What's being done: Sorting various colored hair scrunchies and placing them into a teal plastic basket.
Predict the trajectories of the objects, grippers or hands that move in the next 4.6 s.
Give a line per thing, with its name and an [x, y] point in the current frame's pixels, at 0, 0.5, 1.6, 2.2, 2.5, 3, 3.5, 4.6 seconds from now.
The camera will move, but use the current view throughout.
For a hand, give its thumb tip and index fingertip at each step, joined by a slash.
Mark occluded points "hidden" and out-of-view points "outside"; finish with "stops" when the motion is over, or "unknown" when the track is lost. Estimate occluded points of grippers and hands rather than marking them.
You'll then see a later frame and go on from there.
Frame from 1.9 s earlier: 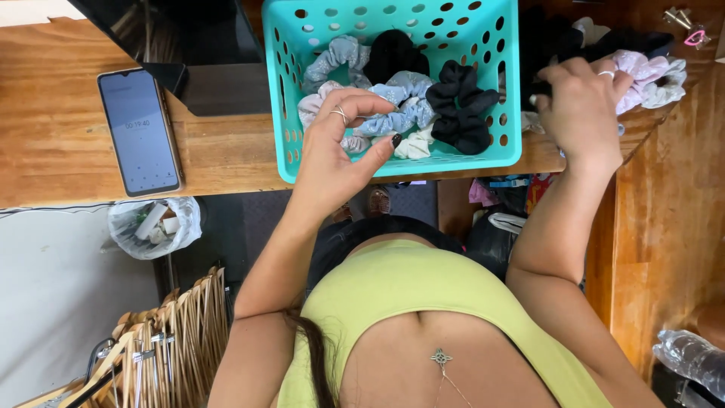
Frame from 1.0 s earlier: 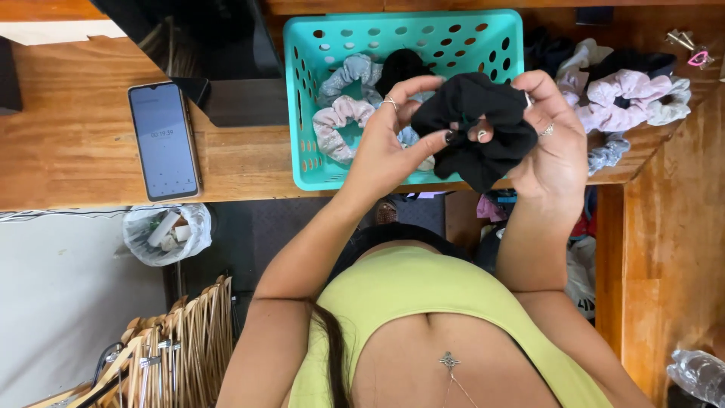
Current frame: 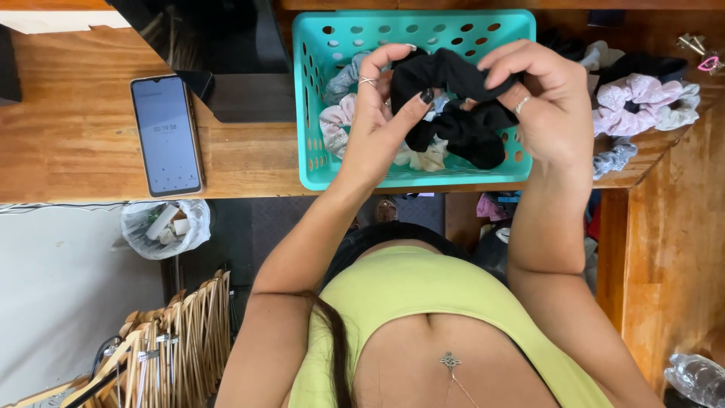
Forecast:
black scrunchie: [451, 96] [468, 55] [460, 64] stops
pink patterned scrunchie: [634, 104] [634, 104] [624, 108] [593, 74] [444, 137] [417, 138] [417, 136] [368, 110]
beige patterned scrunchie: [551, 124] [551, 124] [551, 124] [551, 124] [551, 124] [551, 124] [551, 124] [549, 108]
left hand: [426, 96]/[409, 54] [409, 131]/[394, 78] [410, 148]/[415, 128] [429, 140]/[408, 87] [432, 140]/[425, 105] [404, 131]/[385, 78] [389, 152]/[394, 105] [377, 153]/[342, 95]
right hand: [497, 89]/[492, 85] [517, 57]/[503, 27] [584, 108]/[626, 94] [636, 103]/[665, 95] [497, 112]/[505, 100] [454, 124]/[473, 103] [441, 127]/[457, 110] [548, 137]/[558, 120]

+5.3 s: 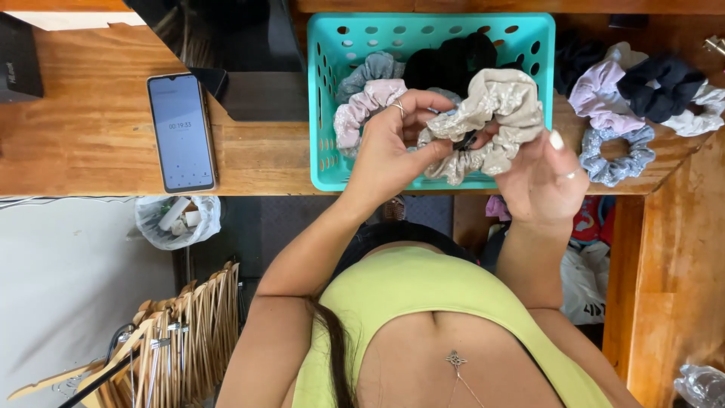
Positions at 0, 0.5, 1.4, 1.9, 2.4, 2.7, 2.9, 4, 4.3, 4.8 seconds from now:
beige patterned scrunchie: [485, 125] [465, 128] [457, 136] stops
black scrunchie: [660, 86] [660, 86] [660, 86] [683, 84] [497, 131] [479, 147] [474, 142] [469, 69] [464, 73] [464, 73]
pink patterned scrunchie: [600, 96] [600, 96] [600, 96] [600, 96] [600, 96] [600, 96] [600, 96] [600, 96] [602, 89] [705, 56]
left hand: [456, 146]/[452, 106] [389, 112]/[401, 103] [413, 155]/[413, 153] [390, 120]/[389, 122] [472, 155]/[448, 88] [458, 141]/[462, 119] [443, 122]/[444, 109] [401, 81]/[447, 36] [442, 98]/[453, 67] [455, 131]/[456, 122]
right hand: [553, 139]/[504, 117] [519, 144]/[526, 117] [589, 102]/[590, 98] [681, 100]/[693, 80] [520, 128]/[532, 113] [495, 134]/[501, 101] [499, 122]/[504, 117] [598, 85]/[632, 67] [600, 107]/[609, 96] [689, 88]/[702, 80]

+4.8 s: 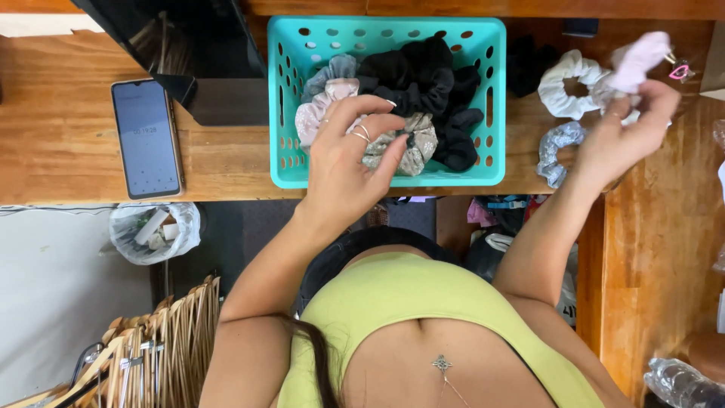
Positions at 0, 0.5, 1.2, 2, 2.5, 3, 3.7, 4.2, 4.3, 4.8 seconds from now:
pink patterned scrunchie: [637, 65] [474, 117] [426, 135] [395, 133] [366, 137] [344, 129] stops
gray patterned scrunchie: [560, 153] [560, 153] [560, 153] [560, 153] [560, 153] [570, 147] [480, 134] [438, 142] [435, 147] [426, 138]
left hand: [402, 134]/[402, 125] [439, 147]/[432, 100] [387, 123]/[390, 109] [354, 141]/[373, 128] [342, 142]/[340, 133] [409, 169]/[402, 171] [429, 165]/[416, 111] [417, 138]/[419, 120] [414, 133]/[417, 116] [402, 133]/[387, 88]
right hand: [626, 94]/[636, 86] [510, 135]/[495, 109] [473, 137]/[479, 112] [426, 135]/[445, 111] [498, 120]/[505, 113] [527, 170]/[547, 157] [529, 144]/[535, 130] [452, 164]/[460, 130] [454, 158]/[461, 135] [467, 143]/[478, 124]

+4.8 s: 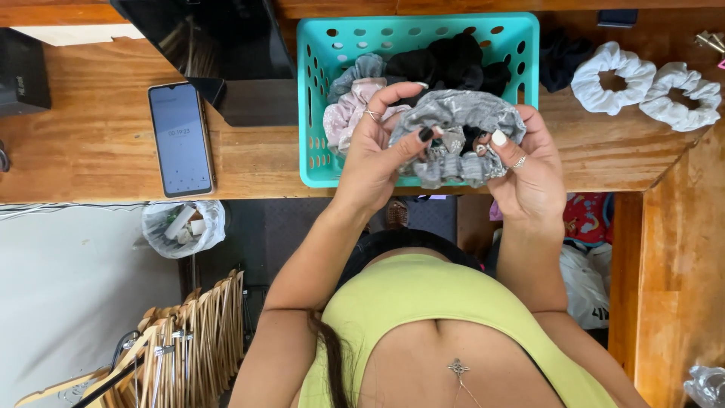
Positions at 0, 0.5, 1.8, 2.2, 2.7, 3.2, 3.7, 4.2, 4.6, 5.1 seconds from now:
gray patterned scrunchie: [457, 136] [461, 126] [492, 129] [465, 139] stops
white scrunchie: [613, 78] [613, 78] [613, 78] [616, 76] [606, 80] [514, 120] [474, 137] [475, 141] [454, 138] [446, 122]
left hand: [429, 130]/[414, 85] [430, 153]/[393, 85] [494, 202]/[447, 164] [499, 204]/[474, 150] [454, 162]/[438, 163] [459, 156]/[433, 89] [448, 153]/[452, 116] [433, 149]/[438, 115] [416, 138]/[428, 104] [413, 151]/[363, 74]
right hand: [495, 139]/[507, 120] [489, 136]/[504, 120] [505, 129]/[503, 129] [595, 103]/[626, 78] [605, 103]/[610, 93] [550, 140]/[546, 107] [490, 153]/[499, 91] [509, 111]/[533, 99] [478, 138]/[485, 80] [479, 120]/[497, 91]

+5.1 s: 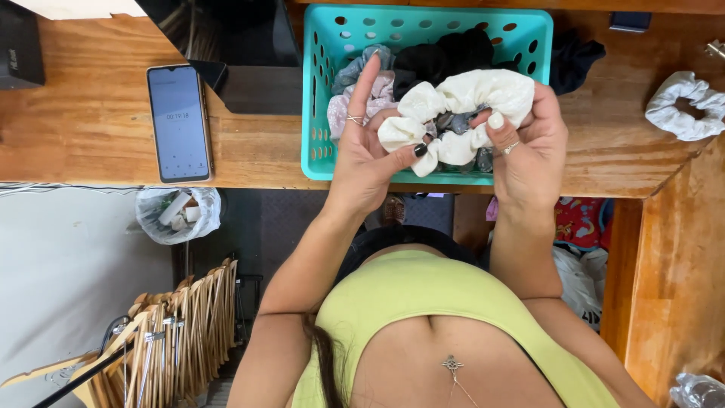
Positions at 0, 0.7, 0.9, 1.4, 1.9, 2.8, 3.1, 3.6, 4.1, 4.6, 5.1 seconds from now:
white scrunchie: [457, 118] [403, 67] [380, 51] [375, 62] [360, 66] stops
black scrunchie: [575, 61] [575, 61] [575, 61] [576, 54] [647, 90] [471, 120] [462, 124] [464, 124] [473, 105] [491, 113] [487, 104]
left hand: [422, 146]/[374, 64] [395, 110]/[416, 59] [347, 84]/[374, 35] [360, 123]/[380, 86] [465, 161]/[473, 119] [414, 120]/[411, 94] [416, 133]/[417, 89] [418, 118]/[422, 112] [428, 128]/[410, 75] [435, 127]/[442, 122] [459, 155]/[449, 116]
right hand: [490, 117]/[509, 88] [516, 103]/[556, 72] [603, 83]/[622, 74] [565, 95]/[565, 68] [698, 108]/[697, 109] [537, 119]/[549, 102] [509, 135]/[531, 119] [505, 120]/[532, 109] [504, 102]/[519, 79] [536, 94]/[560, 93] [504, 108]/[505, 102]

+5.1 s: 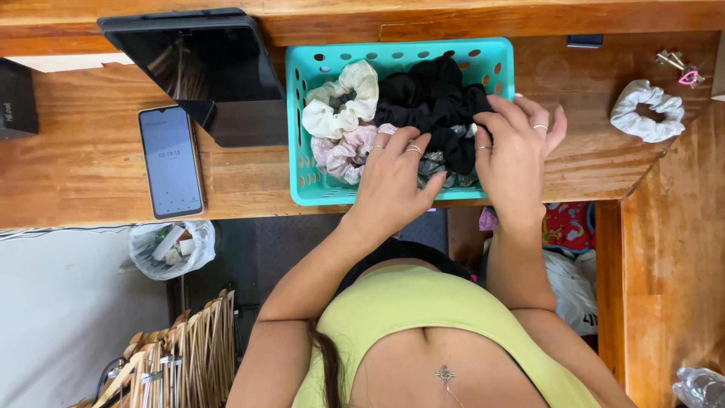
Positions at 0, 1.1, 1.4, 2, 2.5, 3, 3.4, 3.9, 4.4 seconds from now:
cream patterned scrunchie: [647, 111] [639, 103] [638, 117] [452, 148] [419, 154] [408, 148] [391, 140] [386, 140] [353, 147]
left hand: [441, 173]/[428, 137] [424, 213]/[422, 211] [434, 173]/[427, 139] [437, 173]/[402, 105] [401, 141]/[399, 139] [356, 127]/[352, 117] [393, 181]/[350, 93] [368, 148]/[319, 93] [372, 153]/[359, 130]
right hand: [478, 127]/[478, 121] [647, 116]/[668, 97] [607, 127]/[621, 114] [500, 161]/[498, 133] [464, 146]/[462, 134] [480, 133]/[476, 119] [428, 167]/[457, 98] [436, 146]/[482, 91] [480, 125]/[488, 121]

